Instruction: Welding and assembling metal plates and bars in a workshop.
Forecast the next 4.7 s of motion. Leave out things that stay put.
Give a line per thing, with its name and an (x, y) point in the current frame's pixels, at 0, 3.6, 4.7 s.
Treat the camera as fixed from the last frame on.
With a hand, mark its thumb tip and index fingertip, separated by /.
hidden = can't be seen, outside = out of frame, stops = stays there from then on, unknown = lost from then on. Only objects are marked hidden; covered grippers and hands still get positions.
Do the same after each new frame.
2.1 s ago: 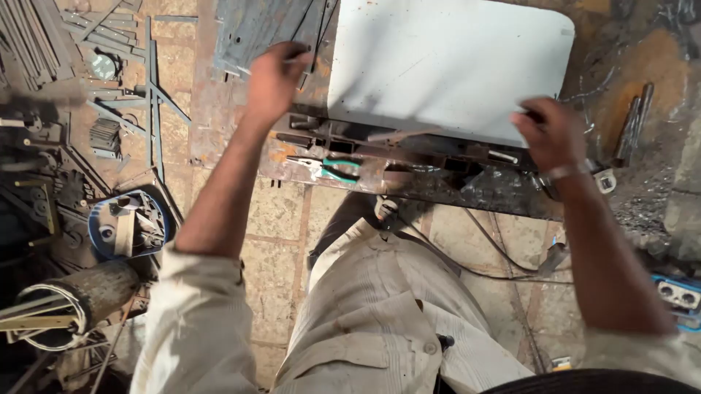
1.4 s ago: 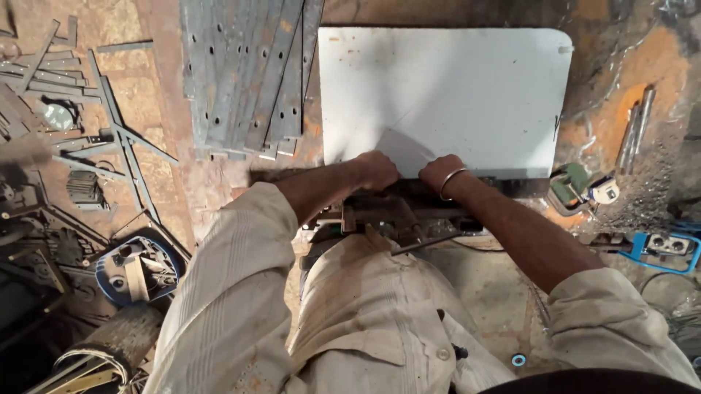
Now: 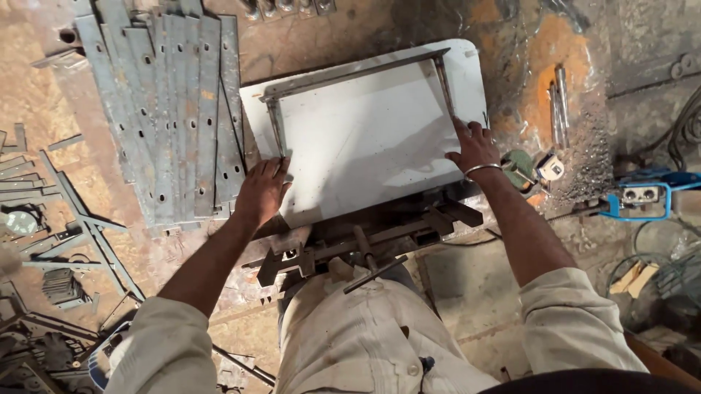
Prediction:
welded flat bar bracket with two rods: (356, 74) outside (544, 238)
left hand: (289, 184)/(286, 159) (359, 266)/(355, 240) (243, 331)/(268, 316)

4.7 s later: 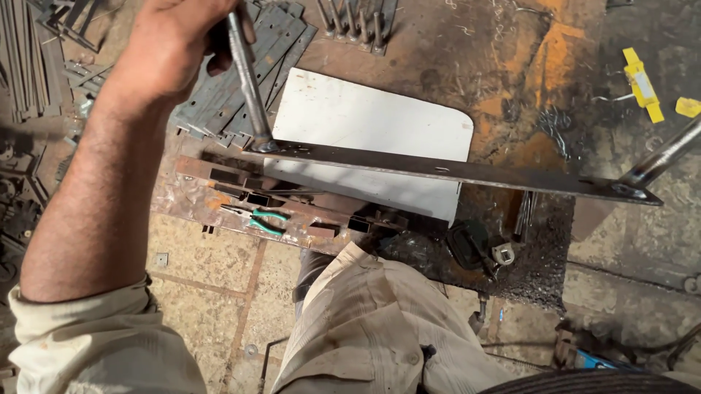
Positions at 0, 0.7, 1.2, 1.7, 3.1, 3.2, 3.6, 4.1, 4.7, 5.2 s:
welded flat bar bracket with two rods: (449, 172) (446, 167) (440, 171) (375, 125) (383, 109) (383, 105) (393, 95) (386, 110) (393, 116) (392, 102)
left hand: outside/(239, 22) (285, 15)/(286, 57) (297, 39)/(284, 72) (299, 95)/(288, 98) (299, 138)/(288, 139) (300, 137)/(287, 140) (306, 128)/(299, 126) (300, 146)/(287, 146) (292, 121)/(284, 120) (304, 129)/(296, 129)
right hand: (648, 253)/(646, 248) (554, 169)/(555, 164) (500, 100)/(508, 98) (464, 123)/(477, 129) (440, 180)/(450, 186) (441, 180)/(451, 185) (447, 168)/(453, 170) (442, 177)/(451, 183) stops

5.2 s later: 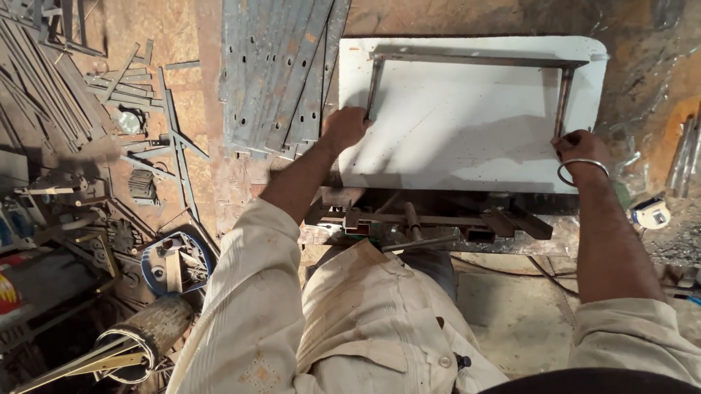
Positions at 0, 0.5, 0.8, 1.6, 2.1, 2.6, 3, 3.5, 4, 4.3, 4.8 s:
welded flat bar bracket with two rods: (478, 59) (479, 63) (476, 61) (483, 118) (608, 140) outside outside outside outside stops
left hand: (374, 124)/(362, 124) (372, 128)/(360, 125) (376, 126)/(362, 124) (384, 90)/(370, 98) (395, 145)/(377, 105) (398, 155)/(391, 98) (401, 153)/(392, 95) (408, 150)/(401, 93) (412, 148)/(406, 93) (399, 124)/(386, 96) (272, 138)/(268, 134)
right hand: (552, 140)/(564, 144) (553, 141)/(561, 147) (548, 139)/(563, 145) (606, 130)/(606, 123) outside outside outside outside (492, 34)/(502, 14) (625, 151)/(625, 133) (601, 210)/(609, 202)

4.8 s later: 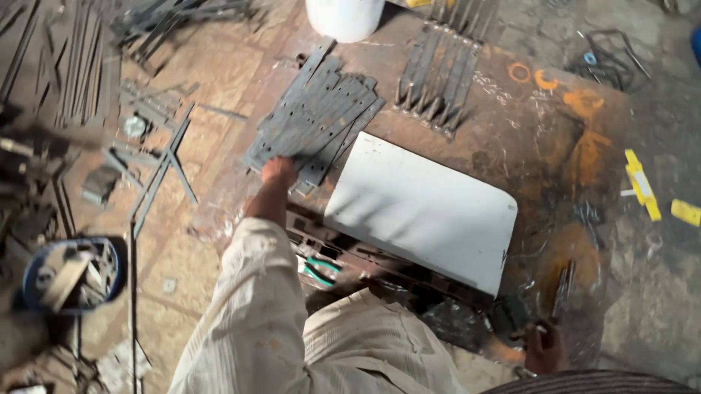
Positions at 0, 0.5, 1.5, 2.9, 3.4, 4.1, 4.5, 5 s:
flat steel bar with holes: (318, 134) (321, 129) (363, 159) (429, 228) (415, 230) (398, 232) (385, 239) (374, 234)
left hand: (292, 170)/(289, 166) (292, 158)/(289, 151) (306, 205)/(309, 210) (355, 221)/(345, 207) (344, 231)/(334, 200) (338, 215)/(329, 211) (325, 220)/(319, 215) (310, 214)/(303, 212)
right hand: (530, 324)/(535, 321) (464, 314)/(476, 307) (391, 231)/(398, 214) (508, 251)/(510, 229) (468, 257)/(475, 236) (457, 252)/(463, 258) (443, 263)/(445, 261) (431, 264)/(428, 260)

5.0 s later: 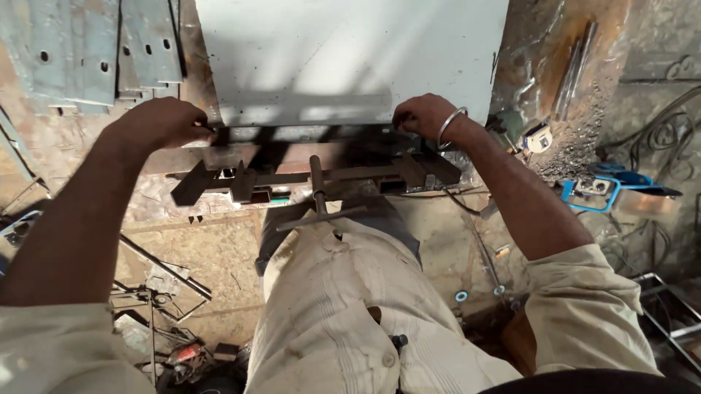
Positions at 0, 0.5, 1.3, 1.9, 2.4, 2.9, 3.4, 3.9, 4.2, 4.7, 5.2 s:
flat steel bar with holes: (312, 135) (324, 132) (321, 141) (325, 136) (341, 152) (354, 155) (351, 166) (338, 156) (340, 152) (338, 161) (348, 179)
left hand: (211, 139)/(202, 135) (231, 132)/(219, 137) (236, 151)/(228, 143) (218, 154)/(229, 145) (266, 153)/(269, 147) (268, 152)/(271, 137) (270, 156)/(281, 143) (294, 144)/(292, 136) (297, 138)/(295, 132) (300, 147)/(305, 141) (304, 145)/(305, 149)
right hand: (403, 130)/(397, 123) (413, 127)/(413, 121) (411, 134)/(415, 127) (412, 136)/(419, 132) (451, 136)/(448, 126) (436, 195)/(434, 186) (372, 223)/(373, 210) (343, 251)/(348, 240) (328, 247)/(333, 236) (317, 190)/(356, 175) (314, 187)/(357, 177)

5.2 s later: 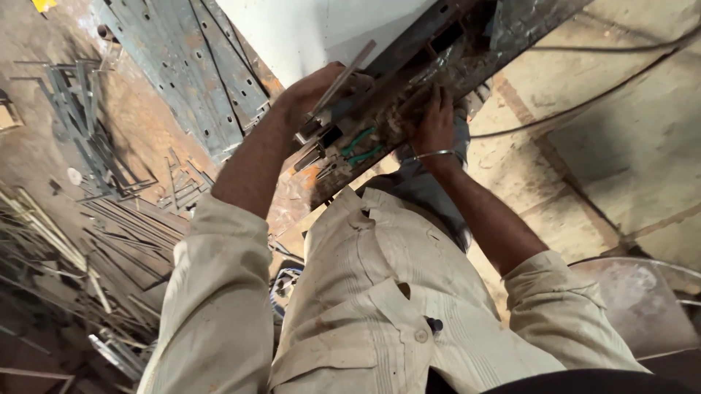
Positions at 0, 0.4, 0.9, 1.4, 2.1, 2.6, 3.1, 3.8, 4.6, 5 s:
flat steel bar with holes: (389, 62) (383, 64) (394, 53) (394, 48) (394, 51) (407, 41) (394, 43) (384, 65) stops
T-handle clamp screw: (343, 79) (343, 79) (343, 79) (343, 79) (333, 110) (304, 86) (326, 67) (305, 66) (320, 83) (320, 83)
left hand: (356, 76)/(367, 85) (363, 77)/(359, 70) (366, 73)/(371, 69) (368, 73)/(371, 70) (360, 82)/(371, 73) (374, 67)/(377, 68) (363, 73)/(372, 64) (217, 130)/(223, 124) (271, 154)/(269, 151) (310, 170)/(302, 172)
right hand: (404, 122)/(437, 82) (387, 117)/(421, 78) (369, 100)/(398, 59) (366, 101)/(395, 59) (357, 160)/(346, 104) (326, 100)/(286, 57) (322, 75)/(327, 20) (322, 87)/(311, 68) (505, 72)/(506, 74) (543, 39)/(553, 25)

